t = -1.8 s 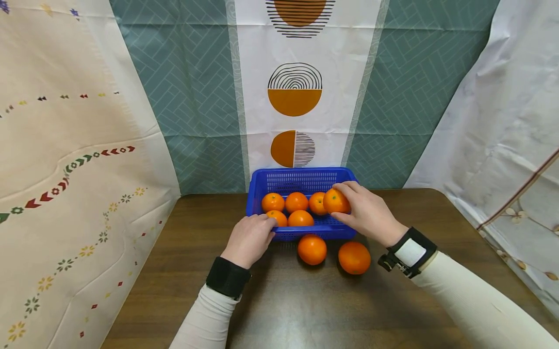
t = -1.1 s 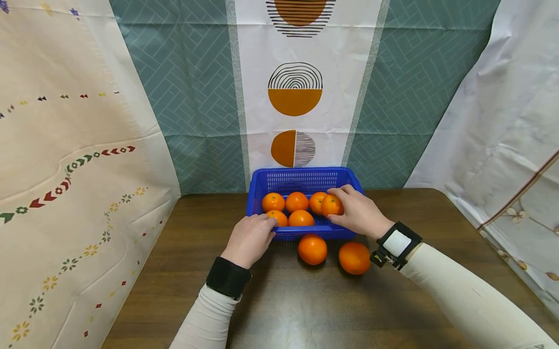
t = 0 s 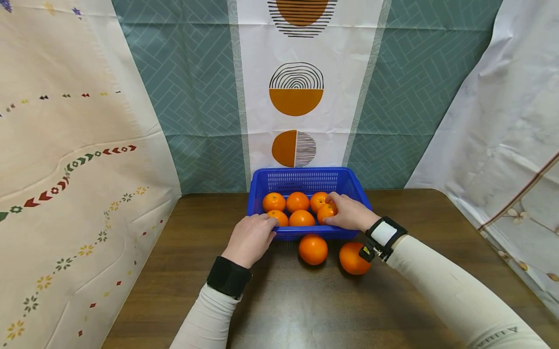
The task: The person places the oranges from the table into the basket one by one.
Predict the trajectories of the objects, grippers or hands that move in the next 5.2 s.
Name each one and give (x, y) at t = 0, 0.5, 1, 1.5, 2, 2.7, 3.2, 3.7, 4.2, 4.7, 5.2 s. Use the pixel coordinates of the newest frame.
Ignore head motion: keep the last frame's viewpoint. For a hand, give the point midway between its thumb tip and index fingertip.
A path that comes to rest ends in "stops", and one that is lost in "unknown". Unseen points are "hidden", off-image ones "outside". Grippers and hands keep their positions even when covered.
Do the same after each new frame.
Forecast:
right hand: (322, 211) (323, 214) (323, 218) (323, 218) (326, 218) (328, 211) (332, 212) (338, 216) (342, 224) (348, 238) (349, 249)

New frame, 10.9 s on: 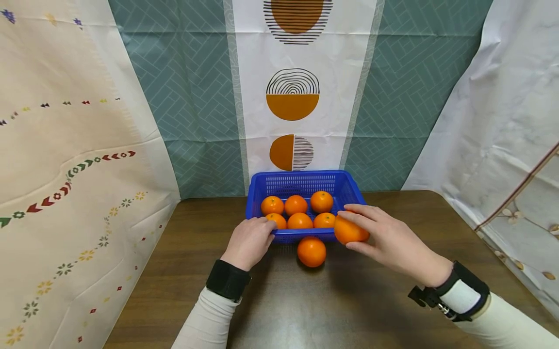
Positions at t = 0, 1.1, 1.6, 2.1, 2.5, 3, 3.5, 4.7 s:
orange: (351, 229) (344, 201) (342, 201) (340, 203) (340, 203) (339, 205) stops
right hand: (341, 232) (334, 202) (333, 201) (331, 201) (332, 202) (330, 205) (330, 204) (329, 217)

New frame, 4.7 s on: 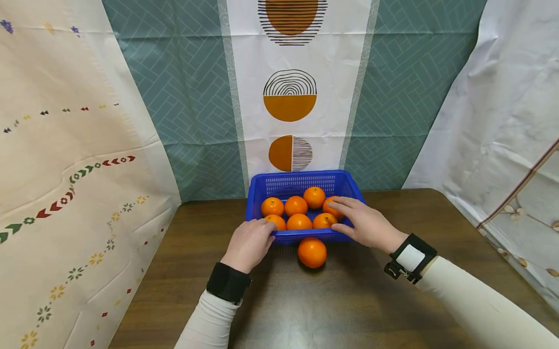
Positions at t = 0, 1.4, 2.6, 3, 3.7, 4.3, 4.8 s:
orange: (312, 252) (312, 252) (312, 252) (312, 252) (313, 257) (315, 261) (318, 265)
right hand: (328, 218) (319, 261) (306, 265) (305, 263) (305, 263) (308, 268) (310, 273)

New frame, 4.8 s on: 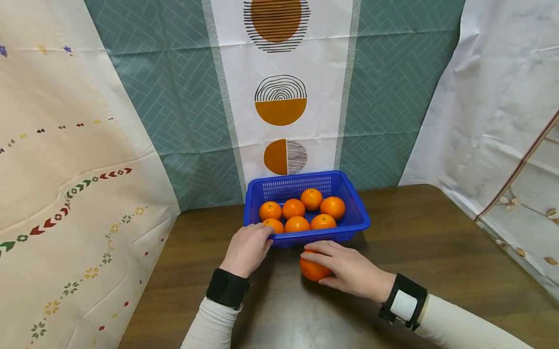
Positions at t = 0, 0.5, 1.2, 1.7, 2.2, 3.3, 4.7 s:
orange: (315, 265) (316, 261) (318, 231) (318, 207) (315, 198) (312, 199) (312, 204)
right hand: (308, 273) (309, 270) (312, 239) (311, 212) (308, 200) (302, 199) (305, 203)

